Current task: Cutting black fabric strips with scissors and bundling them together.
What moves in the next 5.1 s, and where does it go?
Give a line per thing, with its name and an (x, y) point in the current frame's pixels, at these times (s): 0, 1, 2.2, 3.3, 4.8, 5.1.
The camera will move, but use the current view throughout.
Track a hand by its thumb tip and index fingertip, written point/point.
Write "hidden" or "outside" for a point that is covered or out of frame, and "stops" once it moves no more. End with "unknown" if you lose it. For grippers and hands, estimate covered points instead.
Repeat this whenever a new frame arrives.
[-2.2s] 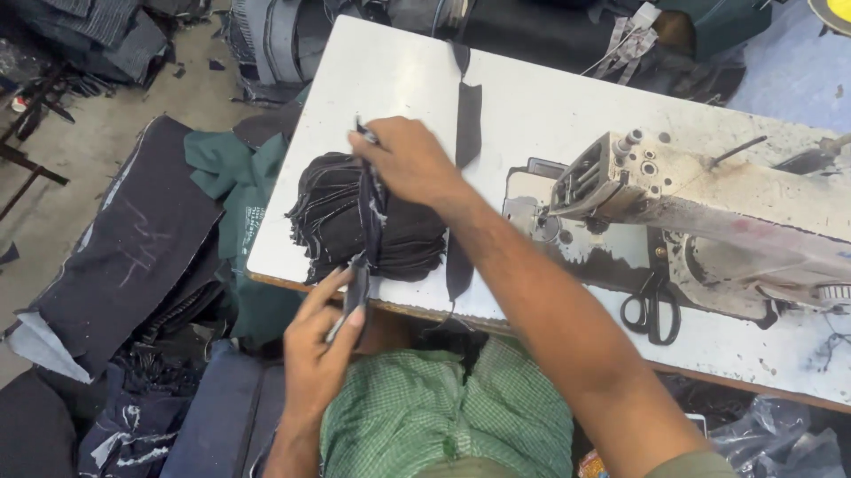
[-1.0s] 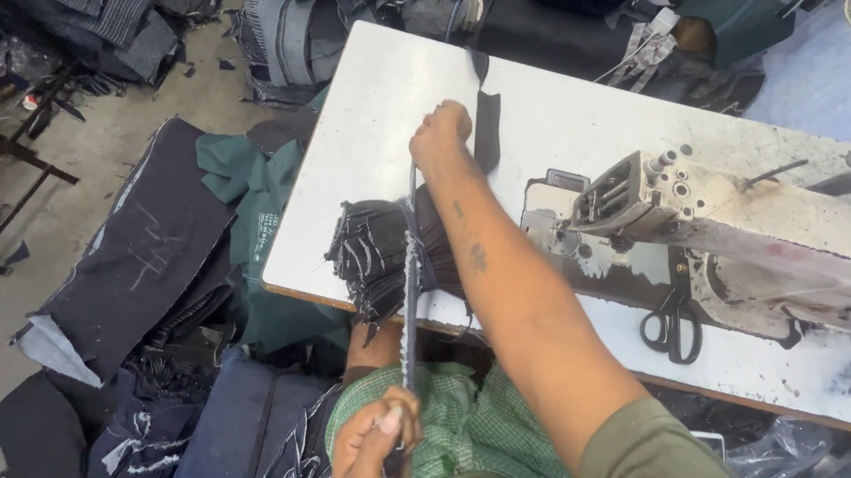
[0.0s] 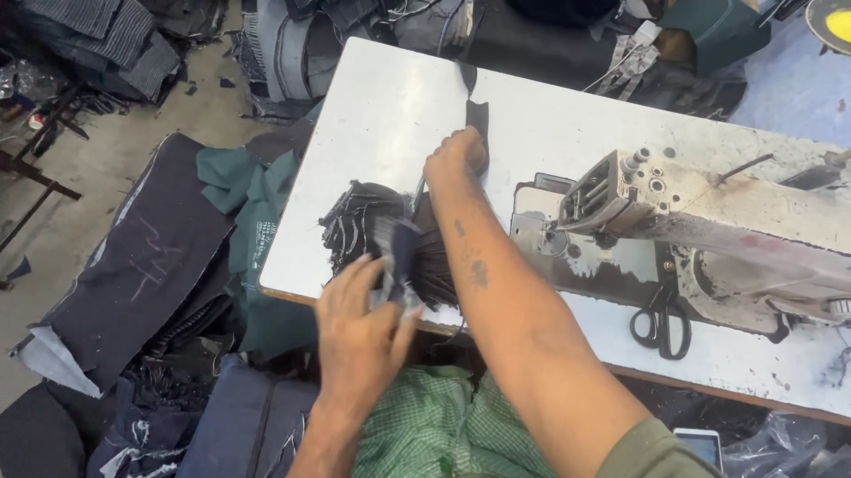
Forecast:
bundle of black fabric pieces: (390, 243) (387, 236) (390, 236) (404, 236) stops
frayed denim tie strip: (402, 242) (391, 224) (397, 226) (367, 202) (395, 181) (386, 188)
left hand: (415, 313)/(394, 311) (389, 273)/(394, 284) (376, 279)/(368, 298) (361, 214)/(336, 218) (400, 219)/(377, 179) (394, 216)/(387, 200)
right hand: (464, 130)/(461, 134) (374, 166)/(379, 182) (431, 114)/(422, 130) (385, 183)/(391, 191) (382, 187)/(381, 191) (385, 182)/(398, 193)

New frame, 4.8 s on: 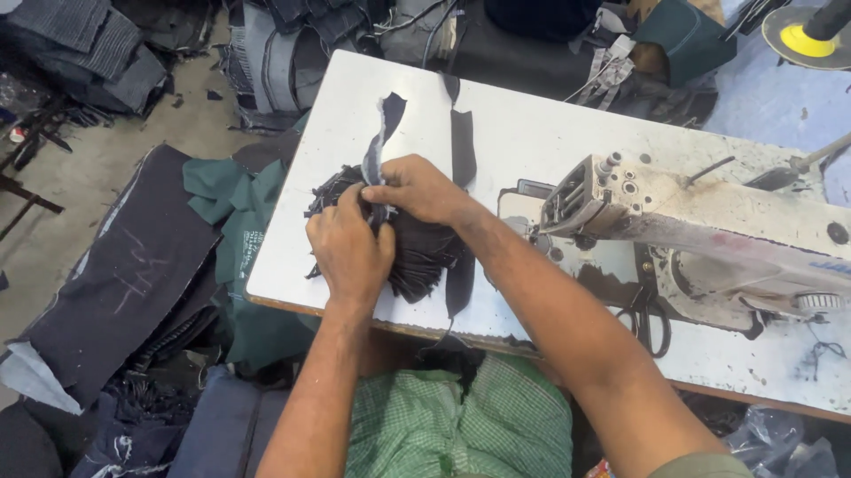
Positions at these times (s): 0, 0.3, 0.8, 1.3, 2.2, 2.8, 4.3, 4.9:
frayed denim tie strip: (376, 186) (368, 193) (371, 207) (376, 218) (378, 248) (395, 230) (377, 253) (377, 253)
left hand: (382, 223)/(358, 185) (375, 221)/(368, 205) (376, 217)/(381, 231) (368, 207)/(357, 235) (388, 253)/(369, 279) (393, 253)/(392, 282) (520, 234)/(497, 174) (357, 135)/(318, 103)
right hand: (364, 193)/(364, 196) (367, 187)/(381, 198) (390, 209)/(390, 203) (394, 221)/(404, 218) (368, 214)/(403, 217) (394, 161)/(388, 150) (382, 159)/(419, 88) (377, 194)/(385, 109)

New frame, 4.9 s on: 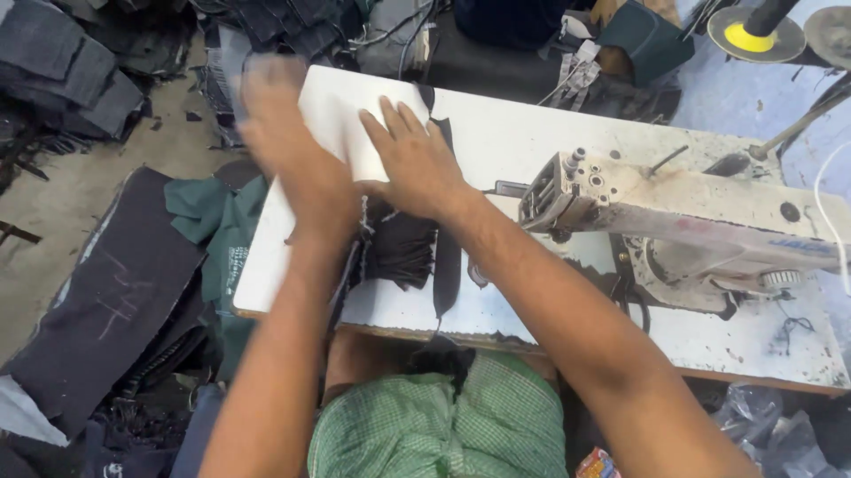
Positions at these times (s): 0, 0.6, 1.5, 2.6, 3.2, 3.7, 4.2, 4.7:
bundle of black fabric pieces: (376, 243) (376, 243) (384, 224) (385, 231) outside (84, 423) (125, 404) (110, 415)
frayed denim tie strip: (359, 252) (359, 252) (343, 284) (355, 284) (65, 453) outside (138, 443) (104, 446)
left hand: (339, 136)/(299, 105) (485, 244)/(486, 195) (403, 255)/(384, 168) (383, 256)/(365, 179) (32, 401)/outside (111, 450)/(15, 428) (161, 452)/(75, 421) (140, 455)/(67, 419)
right hand: (360, 194)/(365, 111) (381, 141)/(397, 101) (418, 251)/(426, 187) (488, 271)/(493, 258) (484, 272)/(487, 261) (485, 275)/(489, 265) stops

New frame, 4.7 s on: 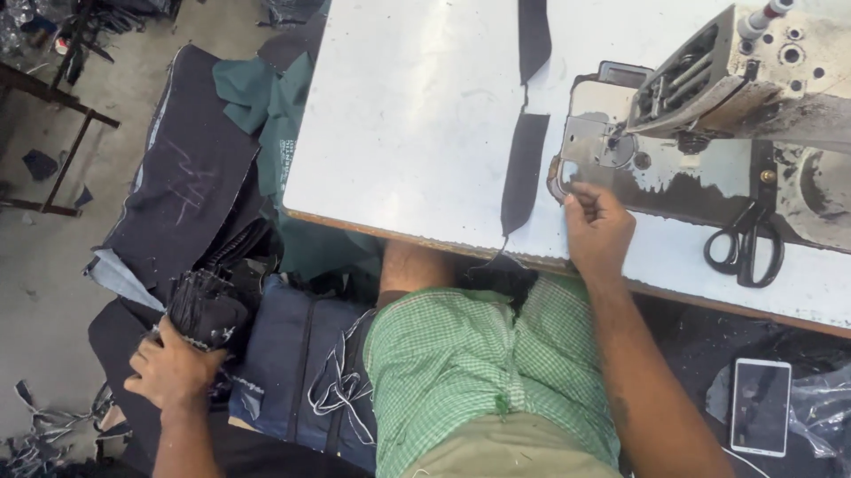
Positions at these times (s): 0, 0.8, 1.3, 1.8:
bundle of black fabric pieces: (199, 321) (200, 347) stops
dark denim strip with white edges: (340, 388) (340, 388) (340, 372) (390, 345)
left hand: (230, 354)/(167, 322) (305, 307)/(272, 281) (324, 346)/(309, 351) (361, 334)/(366, 327)
right hand: (571, 198)/(576, 185) (554, 200)/(562, 187) (551, 201)/(556, 190) (416, 345)/(399, 272)

